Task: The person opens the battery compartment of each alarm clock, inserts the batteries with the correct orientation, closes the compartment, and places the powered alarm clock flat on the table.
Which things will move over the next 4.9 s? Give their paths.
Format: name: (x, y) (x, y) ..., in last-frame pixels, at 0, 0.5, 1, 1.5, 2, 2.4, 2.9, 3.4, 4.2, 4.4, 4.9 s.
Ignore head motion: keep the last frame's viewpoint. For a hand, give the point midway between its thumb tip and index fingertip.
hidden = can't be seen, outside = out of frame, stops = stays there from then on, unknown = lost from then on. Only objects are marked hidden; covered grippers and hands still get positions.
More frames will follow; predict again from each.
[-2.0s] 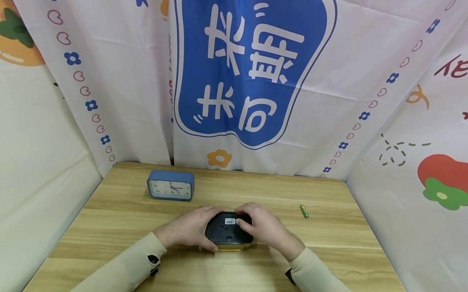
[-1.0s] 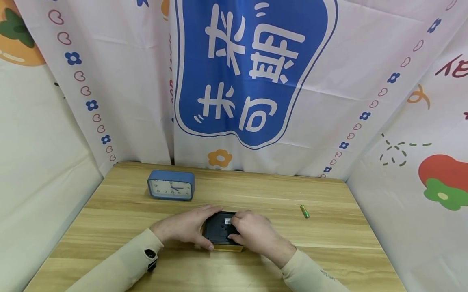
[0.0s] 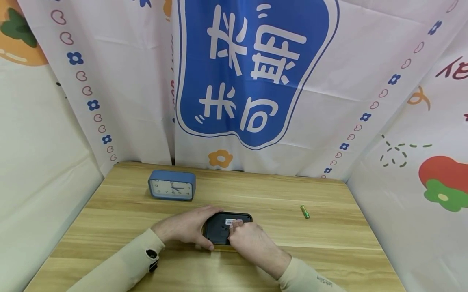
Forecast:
black battery cover: (225, 234) (225, 232) (225, 232) (227, 229) (242, 213) (249, 206) (257, 204) (263, 206) stops
right hand: (228, 230) (228, 233) (229, 232) (228, 229) (241, 215) (248, 208) (259, 205) (264, 207) (262, 210) stops

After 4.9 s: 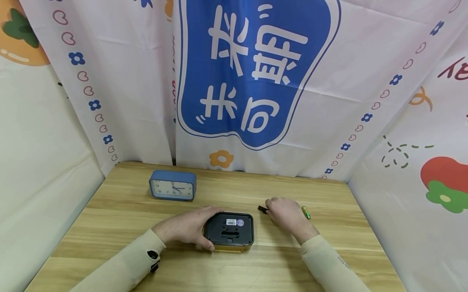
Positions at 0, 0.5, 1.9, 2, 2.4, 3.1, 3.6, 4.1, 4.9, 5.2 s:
green and gold battery: (306, 213) hidden (305, 210) (304, 210) (305, 211) (300, 204) (293, 201) (279, 199) (257, 212) (252, 216)
right hand: (263, 211) (272, 204) (296, 210) (297, 210) (297, 211) (291, 206) (283, 203) (270, 199) (251, 210) (245, 214)

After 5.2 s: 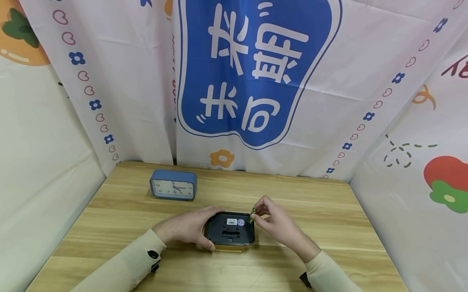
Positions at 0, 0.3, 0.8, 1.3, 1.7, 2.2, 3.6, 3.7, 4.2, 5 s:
green and gold battery: (252, 216) (248, 218) (240, 226) (235, 231) (232, 233) stops
right hand: (246, 214) (239, 215) (234, 224) (228, 232) (226, 234) (227, 236) (233, 241) stops

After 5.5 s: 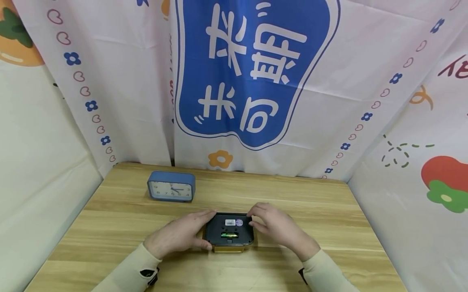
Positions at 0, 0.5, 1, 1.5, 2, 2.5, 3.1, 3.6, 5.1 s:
black battery cover: (264, 210) (262, 210) (262, 209) (259, 209) (252, 211) (247, 218) (235, 228) (231, 231) (228, 232)
right hand: (242, 220) (257, 215) (260, 215) (258, 212) (252, 214) (245, 219) (237, 229) (231, 234) (227, 231)

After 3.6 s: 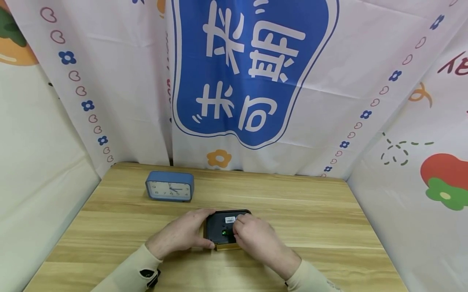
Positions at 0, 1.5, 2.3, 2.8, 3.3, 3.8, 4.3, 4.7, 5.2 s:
right hand: (231, 233) (226, 231) (225, 236) (228, 236) (230, 237) (229, 239) (226, 238) (228, 234) (236, 222)

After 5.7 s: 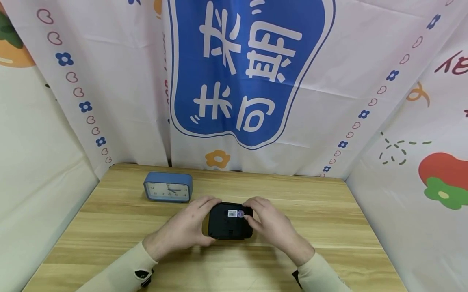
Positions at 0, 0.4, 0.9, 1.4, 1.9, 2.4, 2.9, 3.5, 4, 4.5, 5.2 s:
yellow alarm clock: (230, 221) (232, 219) (233, 221) (233, 217) (234, 215) (232, 210) (227, 203) (226, 200) (227, 203) (231, 203) (233, 211)
left hand: (213, 219) (213, 222) (213, 225) (214, 215) (210, 209) (211, 209) (209, 209) (214, 215) (218, 220) (222, 226) (210, 195)
right hand: (237, 211) (237, 205) (235, 213) (238, 210) (238, 208) (238, 202) (244, 194) (239, 197) (237, 200) (241, 198) (240, 202)

